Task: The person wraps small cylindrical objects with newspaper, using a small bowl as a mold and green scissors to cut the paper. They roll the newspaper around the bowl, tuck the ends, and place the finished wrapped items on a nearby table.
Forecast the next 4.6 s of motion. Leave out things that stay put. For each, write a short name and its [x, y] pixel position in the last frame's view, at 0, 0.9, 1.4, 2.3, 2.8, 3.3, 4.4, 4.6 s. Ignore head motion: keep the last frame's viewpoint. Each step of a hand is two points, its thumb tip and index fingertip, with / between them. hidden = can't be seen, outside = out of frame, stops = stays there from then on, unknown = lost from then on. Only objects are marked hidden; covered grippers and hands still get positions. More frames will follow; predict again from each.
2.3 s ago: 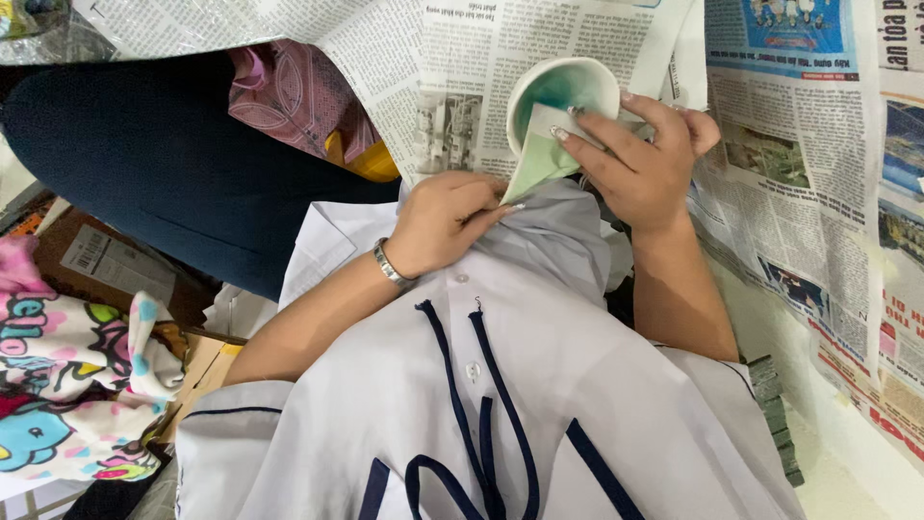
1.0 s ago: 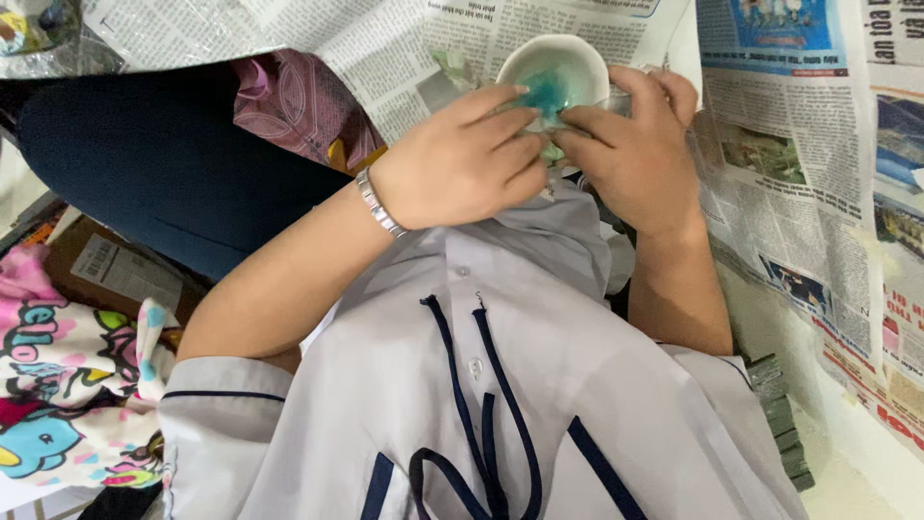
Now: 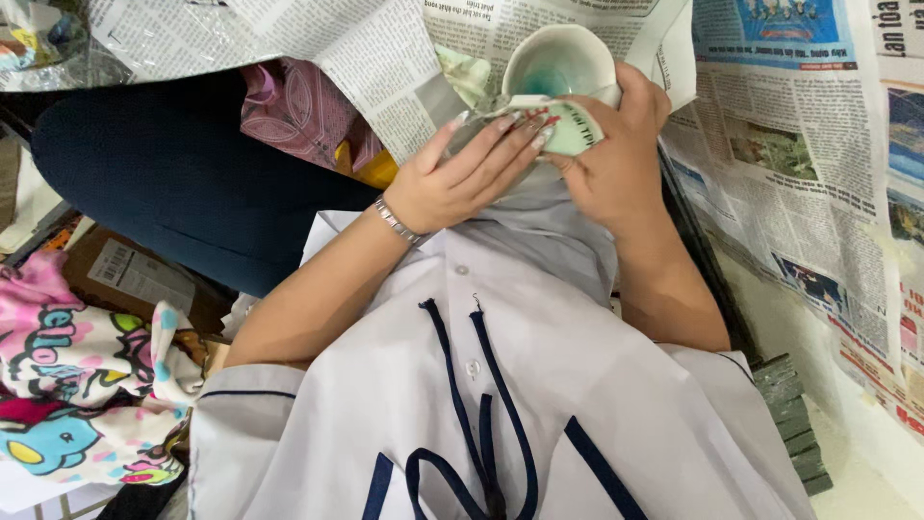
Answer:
small white ceramic cup with teal interior: [560, 72] [561, 90] [553, 84] [556, 77] [551, 82] [549, 84] [554, 105] hidden
newspaper piece with green patch and red letters: [505, 116] [501, 164] [513, 147] [528, 126] [519, 129] [548, 132] [542, 137] [539, 126]
left hand: [508, 165]/[534, 141] [461, 147]/[480, 124] [515, 119]/[474, 105] [514, 148]/[543, 122] [516, 180]/[547, 167] [507, 149]/[531, 132] [502, 164]/[518, 163] [491, 171]/[503, 170]
right hand: [544, 150]/[564, 106] [558, 156]/[550, 144] [538, 159]/[546, 113] [542, 149]/[558, 100] [550, 155]/[557, 112] [574, 164]/[631, 113] [600, 138]/[569, 86] [593, 143]/[558, 113]

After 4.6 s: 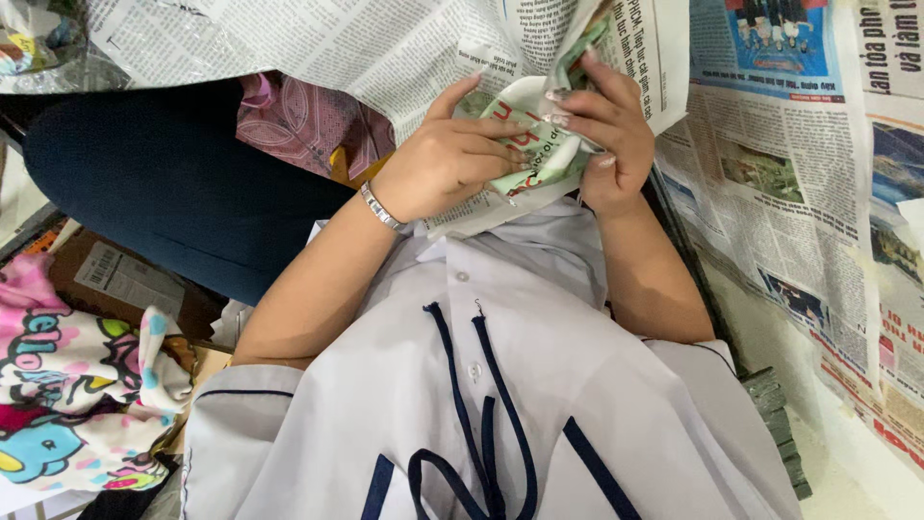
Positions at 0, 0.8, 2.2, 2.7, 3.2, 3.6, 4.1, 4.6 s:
newspaper piece with green patch and red letters: [541, 133] [537, 118] [505, 126] [489, 131] [483, 177] [483, 244] [485, 240] [499, 227]
left hand: [492, 177]/[504, 176] [492, 169]/[509, 172] [478, 182]/[475, 77] [494, 144]/[507, 118] [443, 257]/[494, 109] [492, 304]/[491, 184] [489, 278]/[457, 211] [446, 179]/[466, 200]
right hand: [596, 153]/[561, 121] [581, 131]/[583, 55] [518, 209]/[518, 184] [507, 210]/[502, 192] [512, 260]/[513, 238] [517, 303]/[522, 264] [496, 291]/[518, 213] [562, 172]/[530, 184]

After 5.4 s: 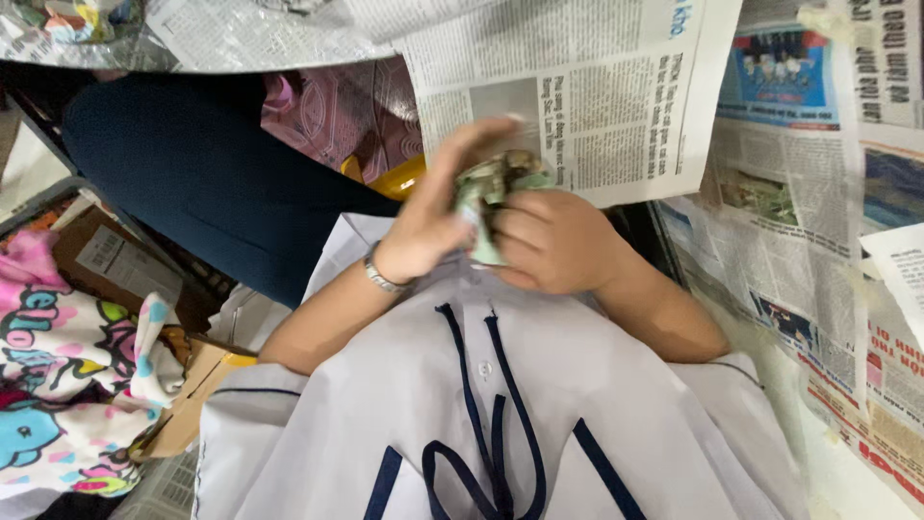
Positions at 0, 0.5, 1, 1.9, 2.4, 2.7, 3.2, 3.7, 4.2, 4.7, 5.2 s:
newspaper piece with green patch and red letters: [497, 199] [475, 220] [466, 218] [471, 171] [478, 167] [466, 176] [439, 154] [428, 162] [324, 142] [238, 119] [83, 30]
left hand: [468, 221]/[496, 127] [475, 168]/[512, 154] [445, 159]/[466, 102] [457, 172]/[465, 93] [460, 166]/[471, 110] [474, 180]/[484, 127] [406, 137]/[429, 91] [401, 152]/[412, 100] [247, 119]/[257, 50] [298, 177]/[196, 36] [152, 93]/outside
right hand: [500, 271]/[483, 240] [468, 273]/[466, 235] [448, 256]/[437, 136] [452, 203]/[478, 126] [457, 213]/[482, 179] [458, 237]/[447, 199] [426, 205]/[444, 149] [428, 217]/[419, 102] [325, 199]/[281, 90] [303, 177]/[188, 91] [213, 166]/[66, 22]

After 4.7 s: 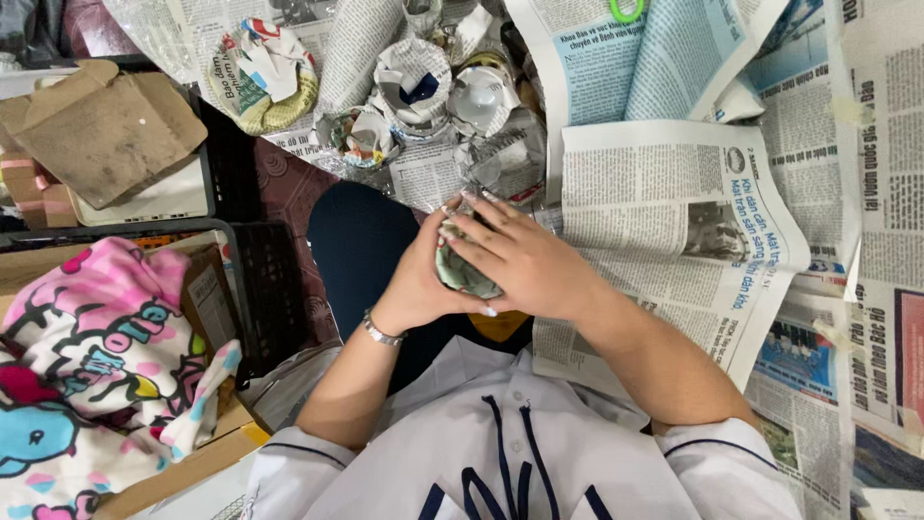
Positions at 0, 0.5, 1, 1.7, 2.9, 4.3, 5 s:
newspaper piece with green patch and red letters: [465, 260] [410, 186] outside outside hidden hidden hidden
newspaper sheet with blue headline: [664, 253] [664, 253] [664, 253] [650, 266] [639, 290] [415, 202] [414, 198]
left hand: [489, 311]/[459, 203] [431, 232]/[396, 143] outside [322, 9]/outside [547, 335]/[556, 306] [359, 319]/[354, 297] [354, 312]/[354, 295]
right hand: [482, 307]/[450, 237] [457, 293]/[446, 207] [666, 270]/[698, 232] [687, 276]/[758, 232] [808, 362]/[830, 365] unknown

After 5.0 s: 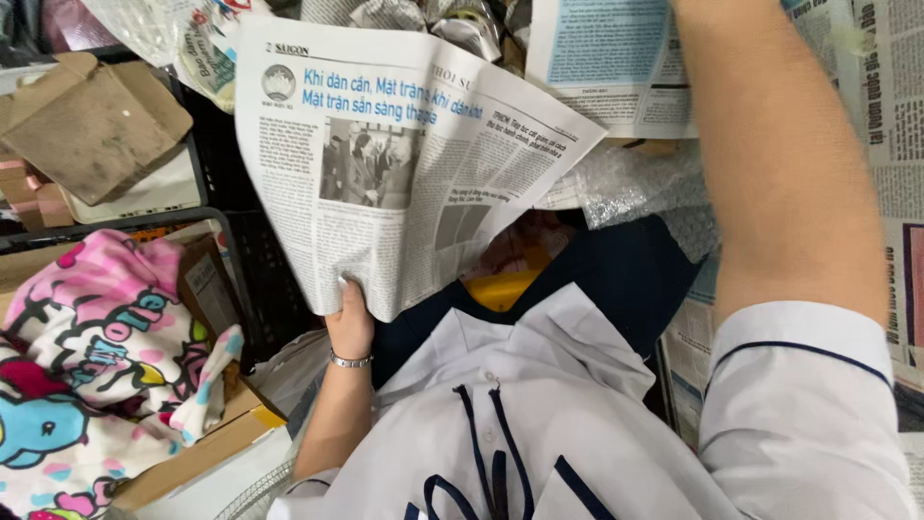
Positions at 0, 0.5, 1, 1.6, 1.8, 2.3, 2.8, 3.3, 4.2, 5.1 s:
newspaper sheet with blue headline: [404, 159] [446, 191] [777, 268] [689, 265] [679, 264] [683, 268] [675, 268] [675, 267] [674, 275] [668, 263]
green-handled scissors: hidden [623, 263] [677, 430] [630, 382] [639, 381] [641, 362] [645, 362] [653, 357] [660, 338] [663, 318]
left hand: [350, 280]/[348, 262] [414, 298]/[436, 264] [624, 262]/[645, 269] [580, 276]/[603, 265] [576, 274]/[595, 261] [621, 312]/[616, 322] [609, 307]/[605, 322] [610, 309]/[606, 321] [610, 319]/[610, 325] [606, 320]/[606, 329]
right hand: [605, 40]/outside [621, 303]/[641, 224] [643, 426]/[678, 391] [606, 388]/[604, 358] [616, 386]/[610, 357] [626, 366]/[613, 347] [632, 364]/[615, 345] [645, 359]/[619, 348] [652, 337]/[631, 340] [659, 313]/[636, 320]

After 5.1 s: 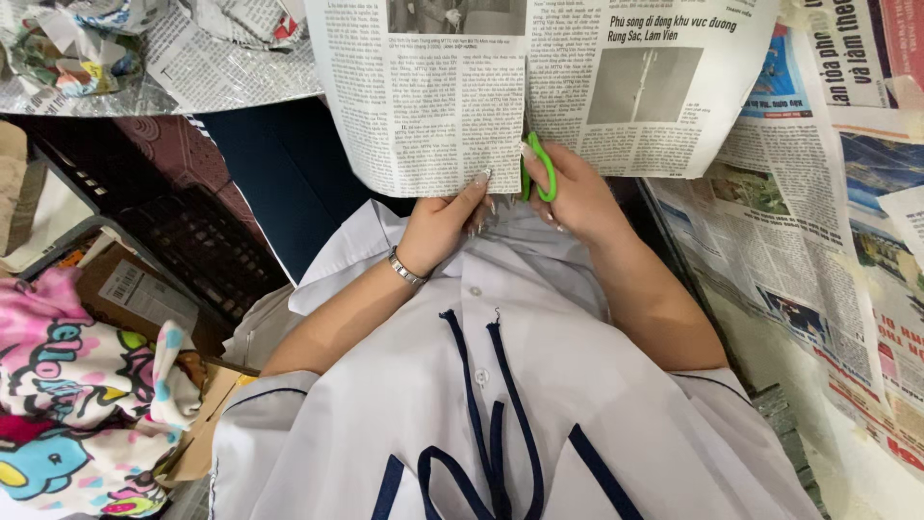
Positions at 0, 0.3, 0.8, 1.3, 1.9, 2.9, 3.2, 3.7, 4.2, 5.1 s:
newspaper sheet with blue headline: [527, 84] [520, 81] [521, 84] [512, 76] [504, 78] [488, 72] [499, 86] [508, 112] [509, 111] [495, 107]
green-handled scissors: [533, 152] [530, 148] [537, 121] [540, 107] [536, 87] [527, 41] [539, 34] [570, 71] [555, 68] [539, 57]
left hand: [480, 182]/[487, 192] [479, 181]/[486, 191] [487, 191]/[492, 201] [483, 202]/[489, 214] [481, 213]/[485, 231] [477, 227]/[482, 245] [485, 248]/[489, 259] [499, 287]/[504, 275] [494, 290]/[499, 268] [488, 286]/[496, 253]
right hand: [526, 148]/[516, 169] [521, 148]/[511, 168] [525, 125]/[512, 137] [528, 106]/[514, 126] [525, 90]/[510, 97] [512, 30]/[505, 69] [526, 29]/[515, 67] [564, 73]/[545, 89] [545, 66]/[535, 90] [529, 54]/[522, 92]

